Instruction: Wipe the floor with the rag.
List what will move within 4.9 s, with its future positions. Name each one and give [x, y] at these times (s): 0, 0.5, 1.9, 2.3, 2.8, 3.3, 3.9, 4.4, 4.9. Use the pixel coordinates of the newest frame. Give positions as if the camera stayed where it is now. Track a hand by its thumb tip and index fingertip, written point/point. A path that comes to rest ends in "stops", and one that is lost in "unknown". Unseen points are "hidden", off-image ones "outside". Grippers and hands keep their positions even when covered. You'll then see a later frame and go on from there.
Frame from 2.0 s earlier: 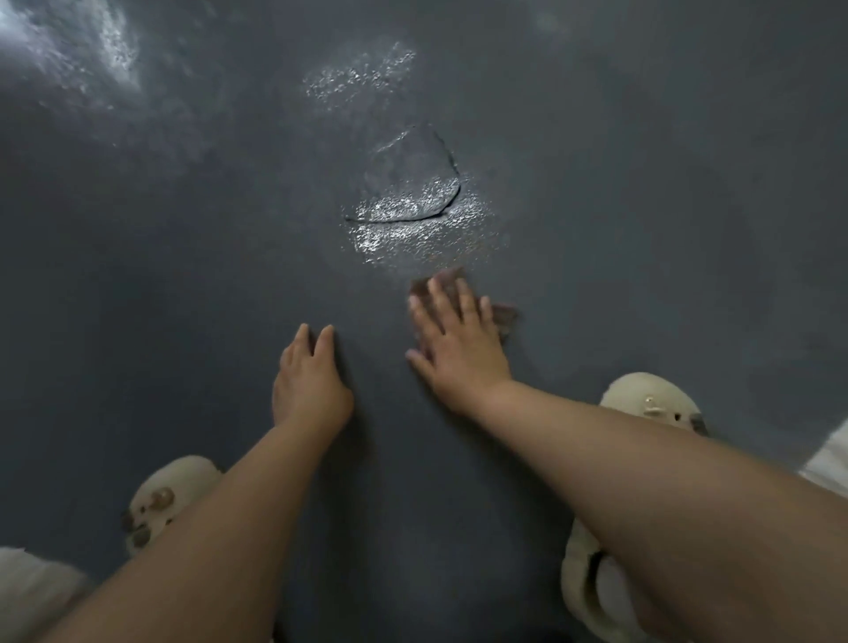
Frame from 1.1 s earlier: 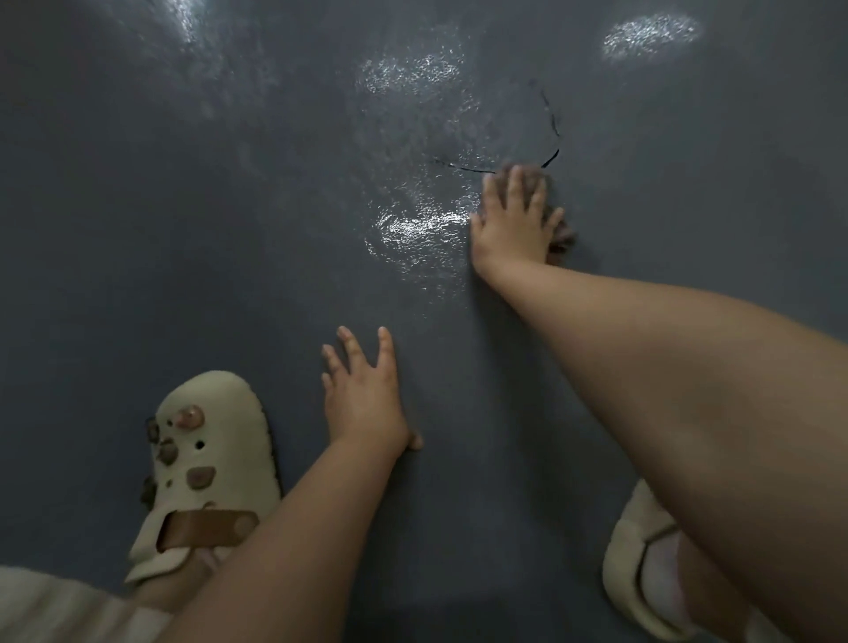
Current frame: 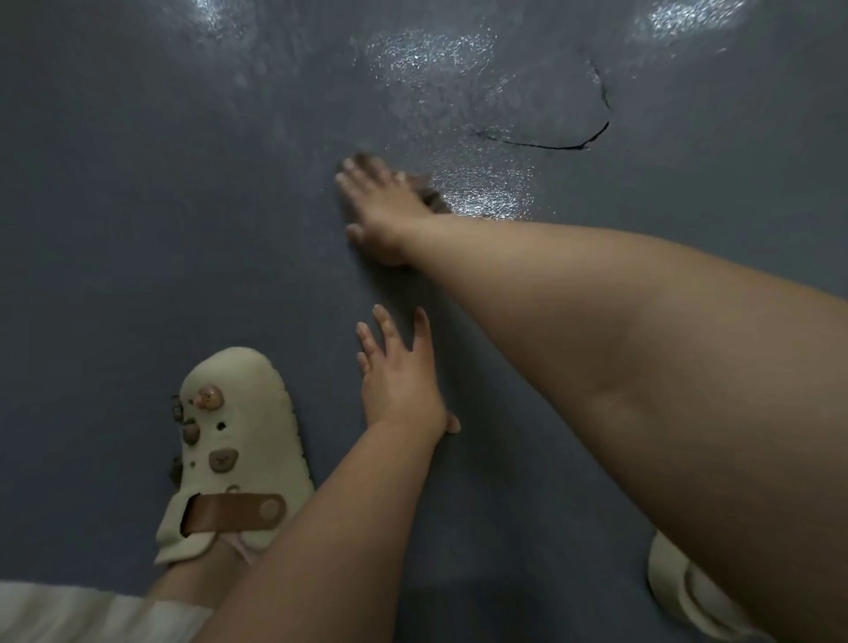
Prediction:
brown rag: [394, 194] [604, 205] [529, 409] [534, 542] outside outside outside [124, 578] [81, 523]
left hand: [456, 417]/[414, 301] [459, 417]/[414, 297] [455, 429]/[426, 341] [466, 510]/[451, 443] outside outside outside [94, 593]/[37, 567] [127, 493]/[55, 473]
right hand: [349, 222]/[342, 164] [593, 188]/[614, 145] [543, 411]/[526, 378] [543, 532]/[487, 496] outside outside outside [174, 520]/[152, 483] [161, 491]/[159, 435]

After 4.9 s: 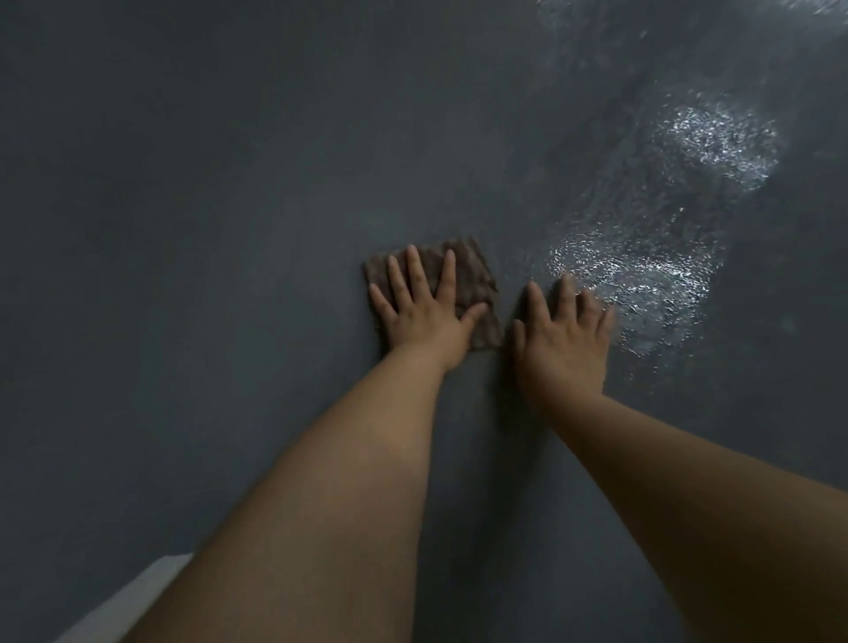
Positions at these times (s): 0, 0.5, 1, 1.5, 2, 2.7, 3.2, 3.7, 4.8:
brown rag: [433, 292] [386, 320] [408, 227] [492, 225] [559, 347] [550, 285] [607, 164] [618, 128] outside
left hand: [482, 297]/[445, 245] [427, 330]/[394, 297] [456, 235]/[420, 193] [541, 259]/[530, 198] [591, 399]/[602, 344] [492, 227]/[504, 168] [556, 279]/[537, 174] [550, 284]/[537, 179] [552, 283]/[537, 181]
right hand: [518, 316]/[536, 276] [527, 311]/[535, 287] [573, 293]/[584, 278] [672, 338]/[691, 319] [689, 338]/[695, 326] [528, 285]/[505, 268] [594, 137]/[600, 102] [576, 125]/[579, 93] [837, 221]/outside

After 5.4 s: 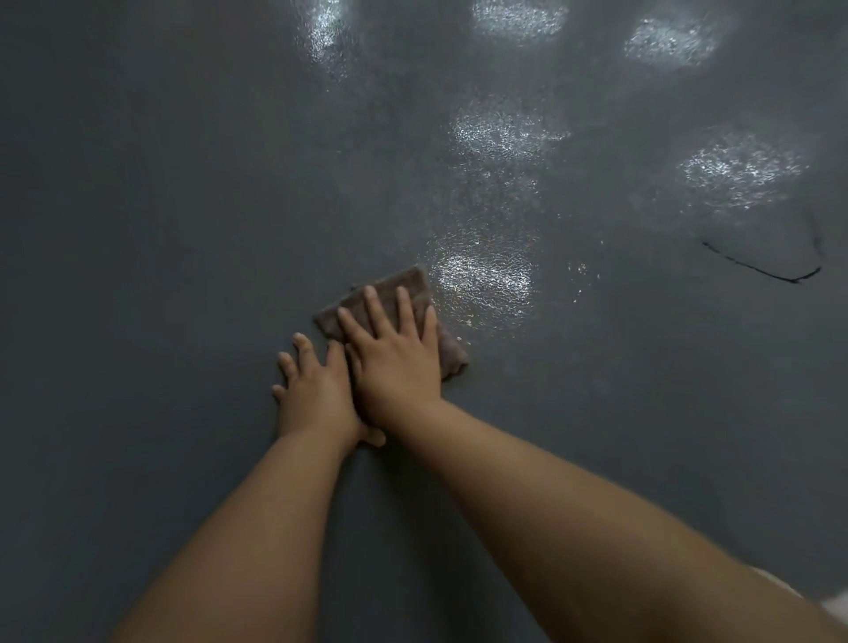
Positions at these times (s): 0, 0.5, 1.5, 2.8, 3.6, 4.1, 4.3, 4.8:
brown rag: [394, 322] [521, 321] [291, 492] [482, 493] [571, 482] [592, 407] [741, 400] [484, 519]
left hand: [383, 435]/[333, 334] [386, 433]/[329, 330] [233, 529]/[210, 462] [428, 580]/[403, 468] [436, 589]/[397, 472] [441, 589]/[399, 468] [443, 588]/[403, 467] [436, 572]/[402, 464]
right hand: [345, 338]/[341, 302] [512, 324]/[509, 287] [277, 569]/[257, 533] [459, 565]/[442, 508] [519, 517]/[509, 470] [567, 444]/[554, 405] [700, 395]/[705, 363] [465, 597]/[438, 542]

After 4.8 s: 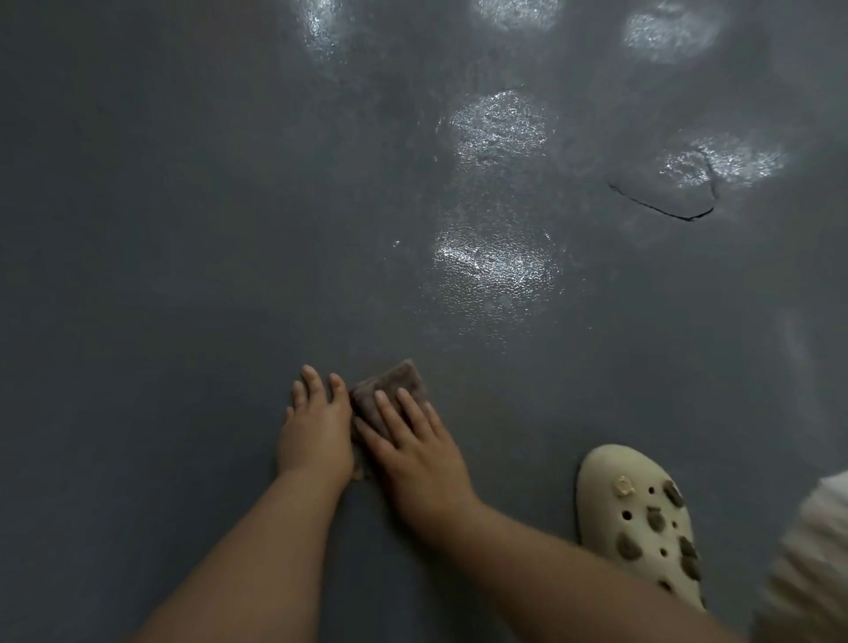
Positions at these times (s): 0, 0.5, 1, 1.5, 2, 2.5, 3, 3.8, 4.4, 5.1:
brown rag: [391, 399] [443, 304] [306, 455] [600, 397] [672, 458] [605, 365] [564, 342] [500, 372] [693, 460] [607, 314]
left hand: [356, 452]/[331, 364] [284, 442]/[284, 391] [261, 487]/[247, 421] [450, 459]/[453, 366] [609, 451]/[623, 333] [646, 391]/[626, 326] [610, 369]/[577, 318] [524, 365]/[492, 336] [669, 418]/[667, 376] [601, 468]/[577, 345]
right hand: [375, 466]/[361, 430] [414, 330]/[421, 289] [350, 505]/[332, 489] [631, 393]/[614, 355] [821, 506]/[778, 450] [822, 473]/[794, 443] [734, 425]/[744, 389] [739, 425]/[743, 389] [758, 445]/[740, 423] [586, 335]/[573, 294]

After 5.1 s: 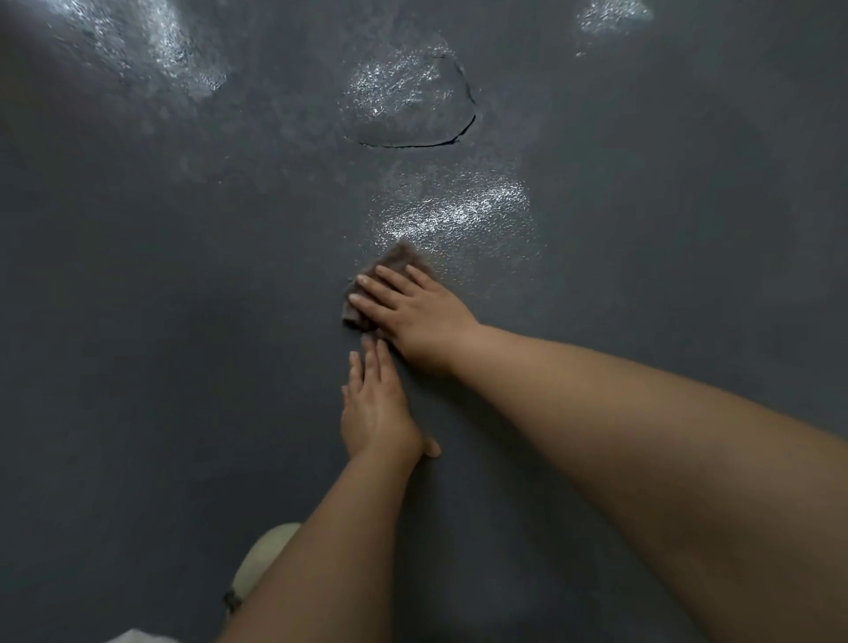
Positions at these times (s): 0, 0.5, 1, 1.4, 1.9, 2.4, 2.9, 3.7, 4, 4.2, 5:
brown rag: [391, 285] [485, 184] [377, 198] [422, 186] [613, 194] [454, 343] [652, 316] [586, 392] [766, 347] [747, 351] [783, 353]
left hand: [438, 444]/[371, 332] [440, 443]/[374, 330] [439, 443]/[371, 332] [437, 444]/[369, 331] [440, 442]/[372, 330] [439, 448]/[373, 333] [439, 445]/[379, 333] [570, 443]/[564, 354] [620, 448]/[616, 336] [616, 422]/[635, 326] [615, 425]/[632, 328]
right hand: [373, 319]/[347, 282] [472, 198]/[473, 159] [367, 218]/[346, 180] [408, 226]/[397, 168] [596, 207]/[606, 165] [460, 412]/[446, 372] [646, 342]/[655, 290] [572, 476]/[563, 421] [770, 379]/[779, 332] [713, 382]/[715, 351] [757, 370]/[791, 335]

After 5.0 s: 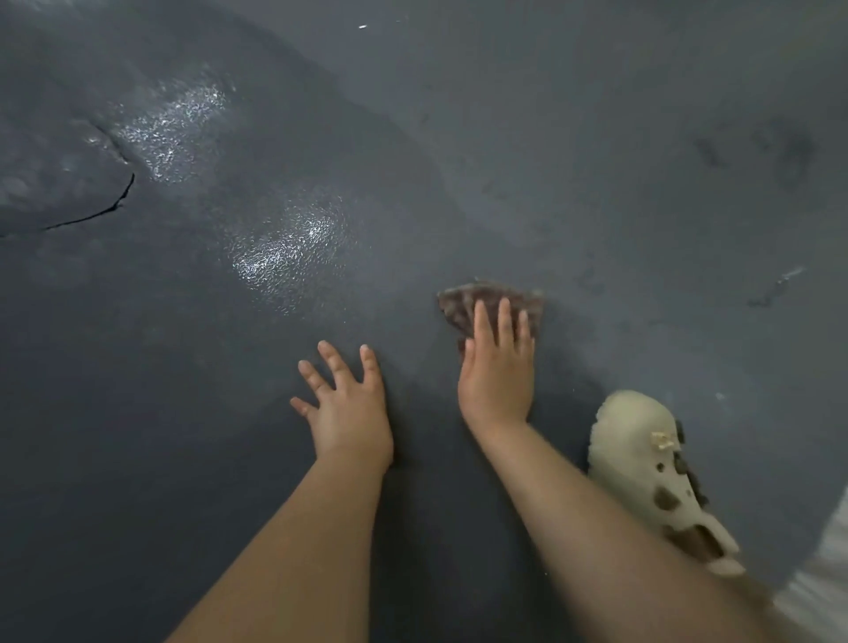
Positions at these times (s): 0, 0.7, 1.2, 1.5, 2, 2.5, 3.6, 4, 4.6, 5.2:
brown rag: [489, 313] [426, 179] [570, 301] [496, 355] [598, 339] [443, 431] [312, 539] [309, 370] [445, 453] [288, 410]
left hand: [378, 433]/[360, 339] [376, 436]/[358, 341] [389, 451]/[360, 341] [388, 453]/[359, 340] [389, 453]/[361, 337] [388, 451]/[364, 338] outside/[227, 586] outside/[229, 579] outside/[205, 597] outside/[208, 602]
right hand: [467, 338]/[481, 299] [415, 196]/[414, 163] [547, 317]/[565, 288] [470, 389]/[478, 359] [575, 356]/[599, 326] [432, 482]/[428, 431] [353, 576]/[333, 544] [299, 405]/[277, 358] [456, 501]/[440, 449] [304, 430]/[277, 390]

